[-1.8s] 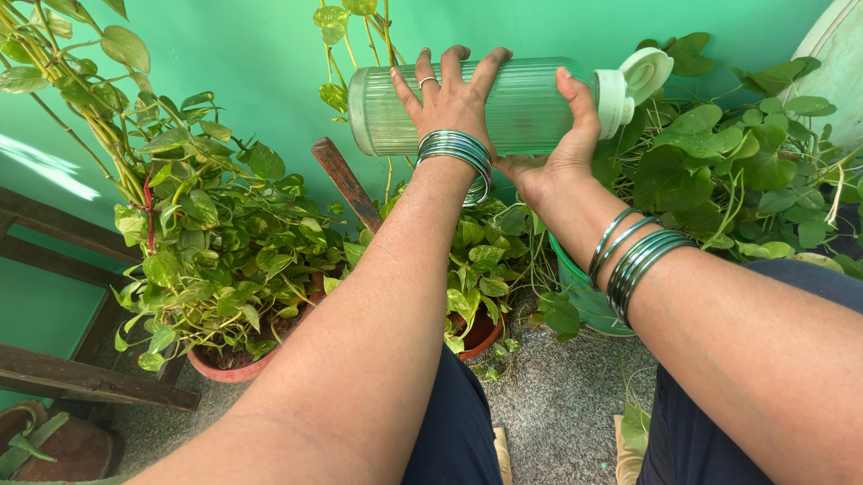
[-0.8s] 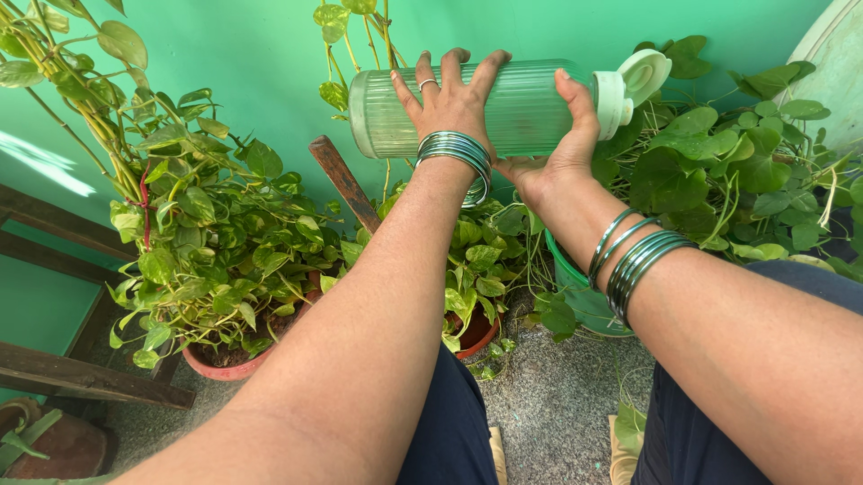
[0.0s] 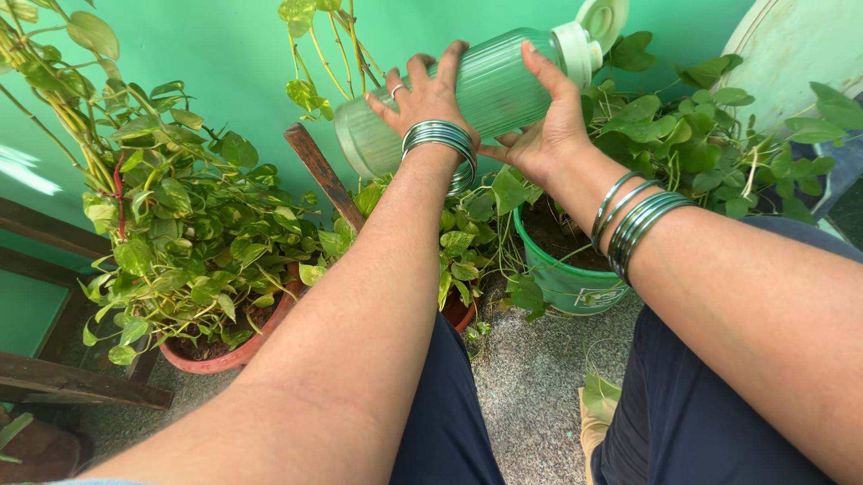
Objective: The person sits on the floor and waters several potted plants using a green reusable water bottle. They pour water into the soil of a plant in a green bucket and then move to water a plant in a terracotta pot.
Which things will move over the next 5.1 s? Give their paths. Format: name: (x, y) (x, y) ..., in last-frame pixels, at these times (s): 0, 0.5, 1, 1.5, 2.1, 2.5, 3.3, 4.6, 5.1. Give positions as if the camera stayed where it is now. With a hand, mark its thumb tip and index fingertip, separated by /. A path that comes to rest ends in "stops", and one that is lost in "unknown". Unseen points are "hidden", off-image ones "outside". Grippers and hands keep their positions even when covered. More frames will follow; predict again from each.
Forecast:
green ribbed water bottle with flip lid: (472, 96) (488, 92) (505, 119) (456, 85) (374, 59) (225, 268) outside outside outside
left hand: (471, 153)/(462, 45) (492, 160)/(464, 46) (505, 189)/(457, 74) (474, 152)/(412, 60) (397, 164)/(327, 22) (222, 380)/(233, 193) outside unknown
right hand: (532, 50)/(516, 68) (515, 79)/(538, 72) (475, 133)/(510, 105) (397, 100)/(484, 38) (267, 85)/outside (106, 301)/(287, 187) outside unknown

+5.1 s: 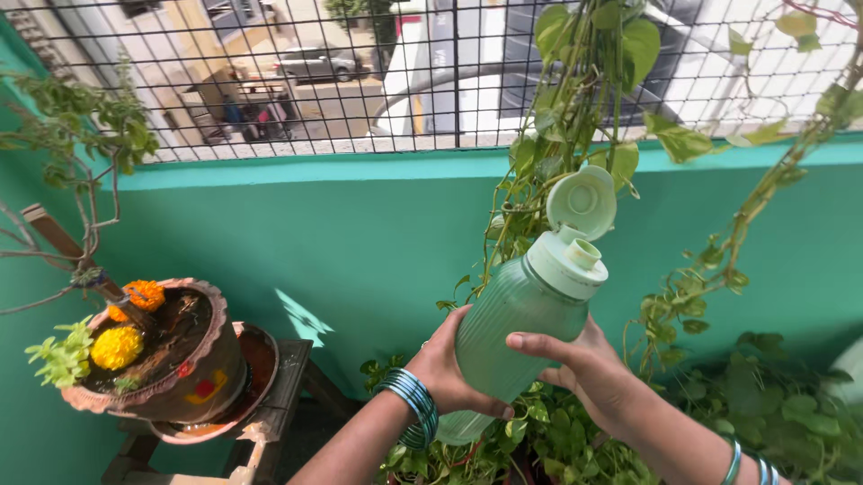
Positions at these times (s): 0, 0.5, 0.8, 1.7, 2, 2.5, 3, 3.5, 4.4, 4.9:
green ribbed water bottle with flip lid: (510, 342) (488, 337) (483, 328) (477, 372) (483, 374) (427, 395) (393, 369) (365, 362) (321, 368) (293, 378)
left hand: (506, 416)/(477, 306) (483, 405)/(467, 300) (472, 401)/(461, 292) (469, 452)/(458, 323) (472, 454)/(462, 329) (418, 470)/(408, 348) (378, 437)/(371, 330) (355, 430)/(345, 329) (330, 428)/(288, 347) (295, 427)/(268, 351)
right hand: (519, 340)/(536, 292) (495, 331)/(506, 289) (482, 324)/(499, 280) (481, 374)/(502, 320) (484, 374)/(508, 324) (429, 388)/(486, 345) (382, 377)/(436, 339) (357, 355)/(399, 336) (291, 360)/(360, 328) (289, 349)/(364, 323)

